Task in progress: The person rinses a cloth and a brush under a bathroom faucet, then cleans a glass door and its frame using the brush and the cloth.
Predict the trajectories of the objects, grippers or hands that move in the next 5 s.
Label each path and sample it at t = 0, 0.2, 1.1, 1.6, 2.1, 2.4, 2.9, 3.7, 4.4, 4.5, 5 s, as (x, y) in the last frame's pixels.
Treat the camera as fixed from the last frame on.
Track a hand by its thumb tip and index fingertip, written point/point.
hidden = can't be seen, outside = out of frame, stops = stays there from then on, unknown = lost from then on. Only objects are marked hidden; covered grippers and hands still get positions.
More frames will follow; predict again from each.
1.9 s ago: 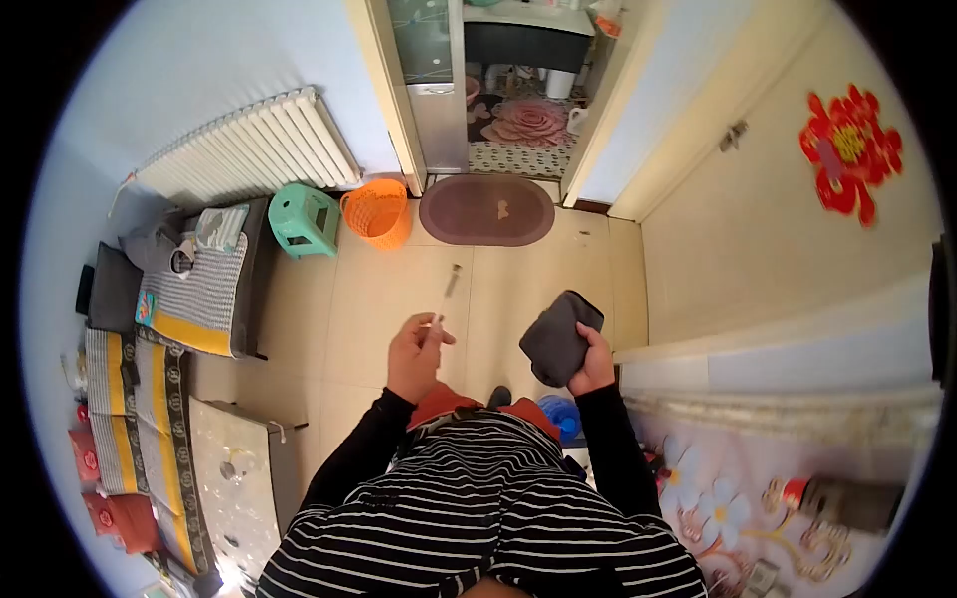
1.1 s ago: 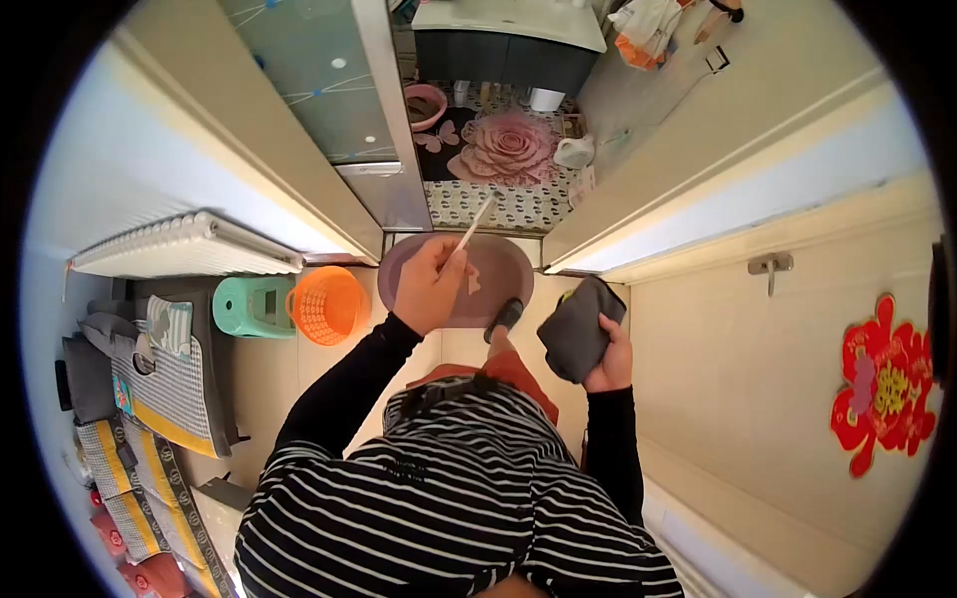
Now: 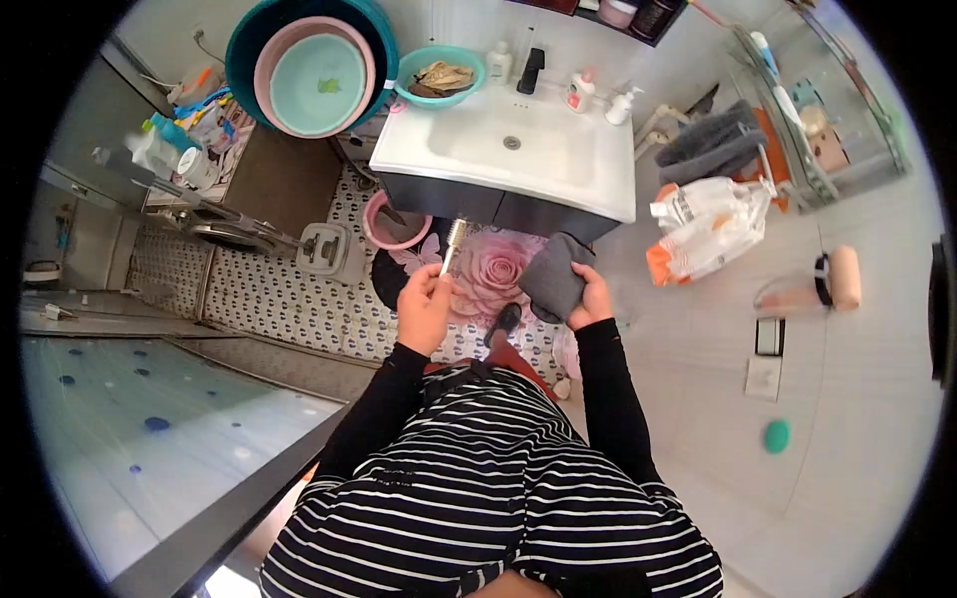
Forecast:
dark gray and yellow cloth: (555, 277) (547, 206) (547, 175) (547, 172) (545, 169) (536, 160) (533, 165) (536, 172) (535, 171) (536, 166) (529, 159)
small white-handled brush: (450, 251) (453, 186) (520, 137) (521, 156) (531, 135) (543, 75) (548, 70) (509, 124) stops
black faucet lever: (535, 60) (535, 60) (535, 60) (535, 60) (535, 60) (535, 60) (535, 71) (533, 79) stops
left hand: (447, 275)/(447, 269) (454, 205)/(451, 200) (511, 140)/(508, 141) (507, 153)/(506, 157) (520, 132)/(520, 131) (544, 85)/(531, 66) (543, 78)/(533, 70) (503, 127)/(498, 132) (499, 131)/(494, 135) (499, 132)/(495, 135) (505, 131)/(501, 130)
right hand: (575, 263)/(559, 255) (562, 193)/(548, 188) (559, 166)/(552, 170) (558, 165)/(551, 169) (556, 161)/(548, 163) (546, 153)/(540, 156) (543, 156)/(538, 160) (547, 163)/(541, 166) (545, 162)/(540, 166) (545, 157)/(541, 161) (539, 150)/(534, 153)

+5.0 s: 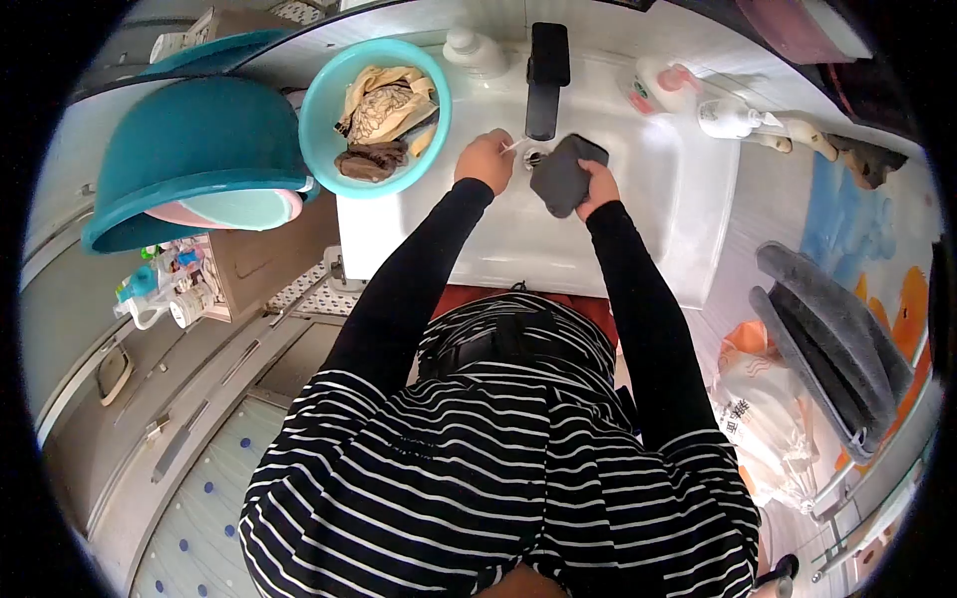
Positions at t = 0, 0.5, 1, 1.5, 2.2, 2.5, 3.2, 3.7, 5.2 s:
dark gray and yellow cloth: (565, 175) (575, 172) (575, 183) (557, 168) (537, 150) (536, 152) (546, 158) (553, 146) (544, 150)
small white-handled brush: (514, 145) (519, 147) (518, 145) (471, 178) (468, 186) (466, 189) (466, 189) (466, 189) hidden
left hand: (512, 151)/(506, 145) (510, 152)/(513, 145) (508, 153)/(508, 144) (459, 189)/(455, 184) (530, 167)/(524, 138) (533, 169)/(516, 134) (525, 125)/(526, 128) (547, 132)/(536, 138) (522, 117)/(522, 122)
right hand: (581, 159)/(573, 155) (591, 156)/(585, 151) (592, 169)/(584, 163) (572, 151)/(565, 147) (548, 125)/(537, 131) (548, 122)/(541, 120) (570, 129)/(570, 120) (553, 119)/(544, 118) (565, 124)/(553, 126)

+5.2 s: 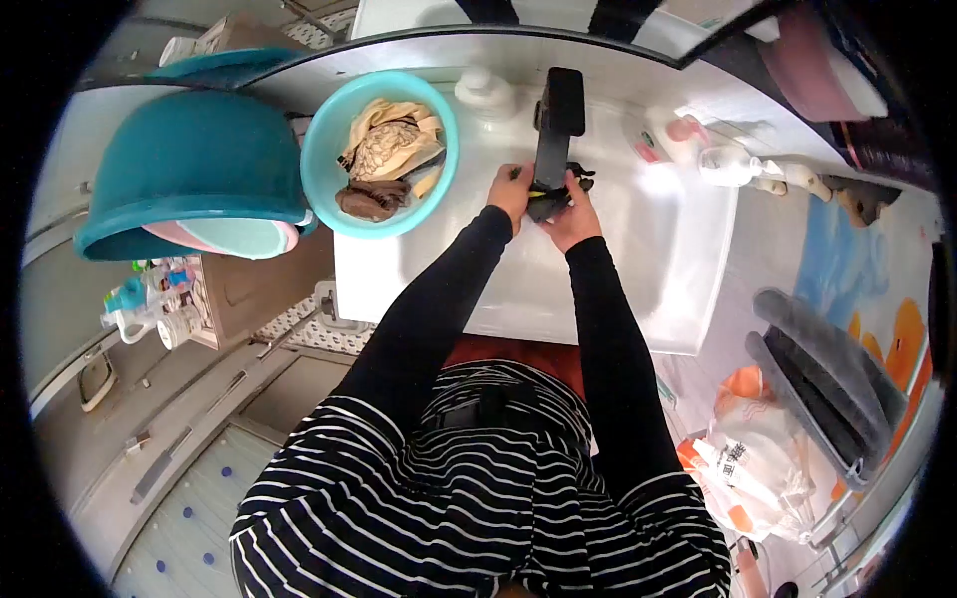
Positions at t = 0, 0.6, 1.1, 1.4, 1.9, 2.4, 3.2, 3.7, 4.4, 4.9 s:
dark gray and yellow cloth: (550, 199) (548, 212) (545, 204) (543, 237) (546, 200) (535, 205) (547, 197) (544, 197) (530, 198) (532, 195)
left hand: (530, 164)/(529, 169) (562, 222)/(540, 177) (525, 183)/(526, 170) (559, 188)/(542, 194) (516, 155)/(531, 162) (524, 183)/(515, 170) (551, 186)/(540, 184) (535, 175)/(526, 183) (512, 166)/(511, 161) (523, 185)/(517, 175)
right hand: (574, 173)/(560, 174) (572, 180)/(553, 176) (579, 182)/(562, 177) (566, 165)/(532, 172) (570, 168)/(552, 163) (555, 169)/(545, 167) (551, 181)/(551, 172) (554, 163)/(550, 167) (546, 160)/(538, 163) (532, 167)/(530, 163)

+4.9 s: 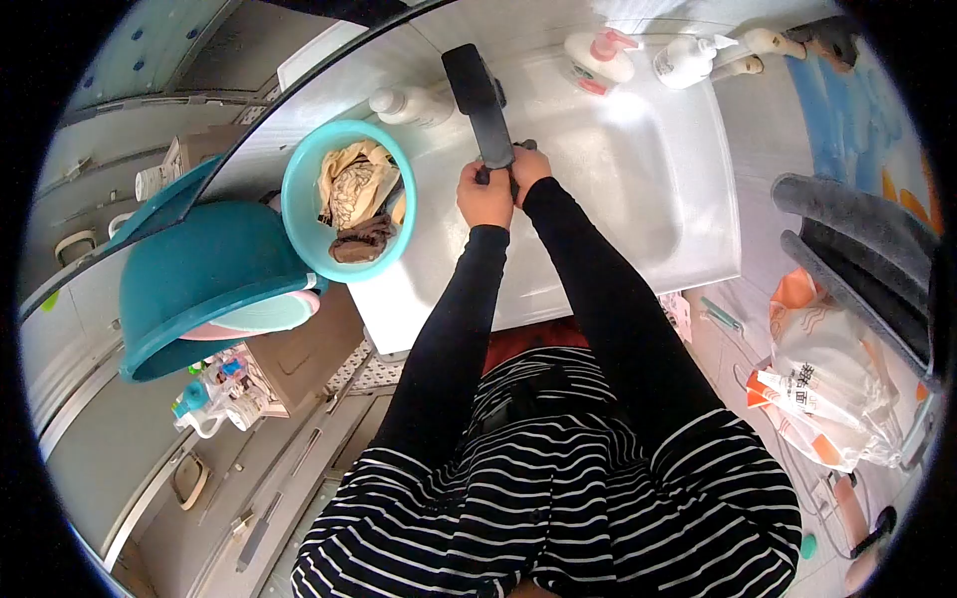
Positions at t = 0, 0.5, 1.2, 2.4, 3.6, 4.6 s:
dark gray and yellow cloth: (510, 176) (517, 173) (503, 175) (502, 179) (524, 205) (544, 220)
left hand: (494, 171)/(486, 164) (493, 171)/(495, 151) (515, 193)/(499, 186) (515, 207)/(507, 182) (523, 237)/(520, 218) (529, 225)/(522, 218)
right hand: (499, 149)/(496, 146) (522, 133)/(524, 126) (503, 129)/(496, 130) (485, 110)/(505, 68) (554, 242)/(560, 190) (559, 238)/(557, 231)

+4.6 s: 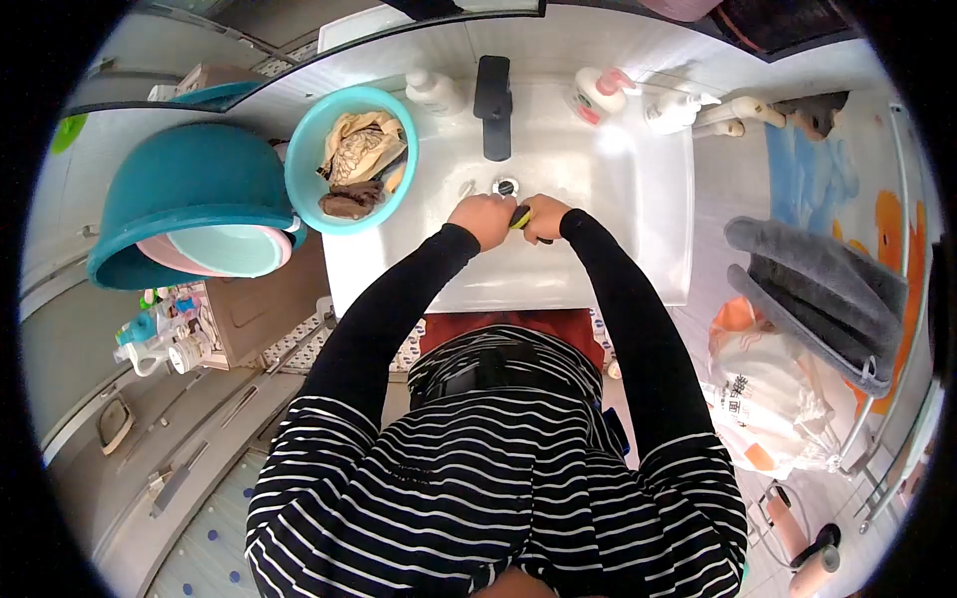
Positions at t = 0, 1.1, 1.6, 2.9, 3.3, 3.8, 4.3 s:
dark gray and yellow cloth: (520, 218) (523, 237) (520, 225) (523, 209) stops
left hand: (506, 219)/(501, 213) (524, 261)/(516, 257) (512, 227)/(503, 222) (511, 229)/(507, 214) (504, 211)/(502, 206) stops
right hand: (529, 237)/(528, 232) (547, 243)/(529, 224) (532, 241)/(534, 238) (541, 211)/(534, 204) (537, 218)/(532, 212) (535, 230)/(533, 229) (538, 231)/(540, 220)

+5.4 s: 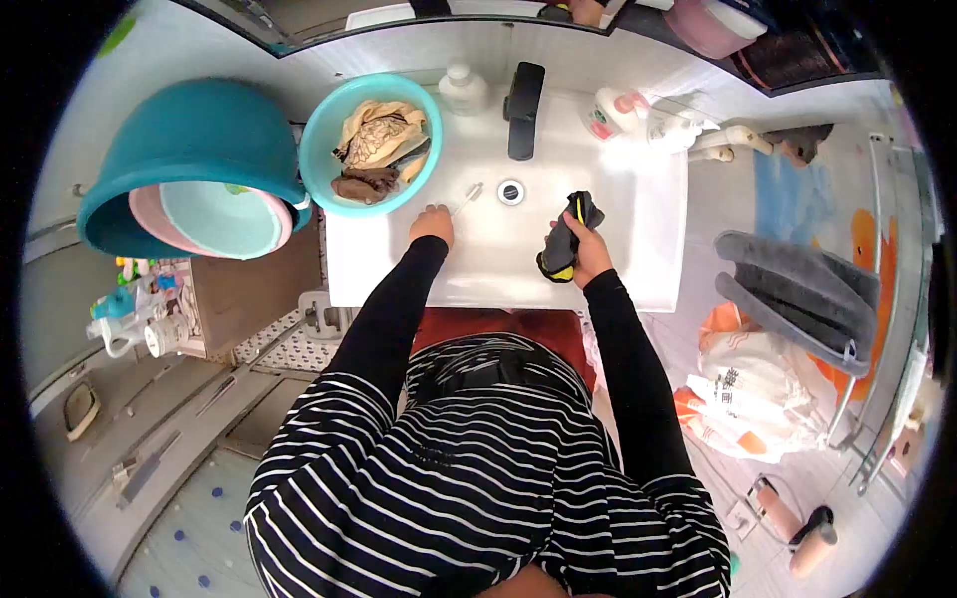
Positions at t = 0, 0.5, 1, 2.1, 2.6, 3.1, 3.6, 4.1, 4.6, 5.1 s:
dark gray and yellow cloth: (565, 239) (554, 269) (565, 279) (580, 285) (668, 509) (607, 572) outside outside outside outside
small white-handled brush: (462, 203) (469, 215) (509, 204) (623, 300) (696, 570) outside outside outside outside outside
left hand: (444, 222)/(441, 219) (447, 229)/(445, 228) (480, 224)/(480, 213) (568, 278)/(559, 281) (639, 518)/(667, 500) (612, 566)/(621, 558) outside/(560, 596) outside outside outside
right hand: (568, 215)/(562, 217) (570, 248)/(562, 248) (591, 263)/(576, 260) (583, 293)/(601, 271) (675, 508)/(687, 497) (614, 576)/(616, 569) outside outside outside outside

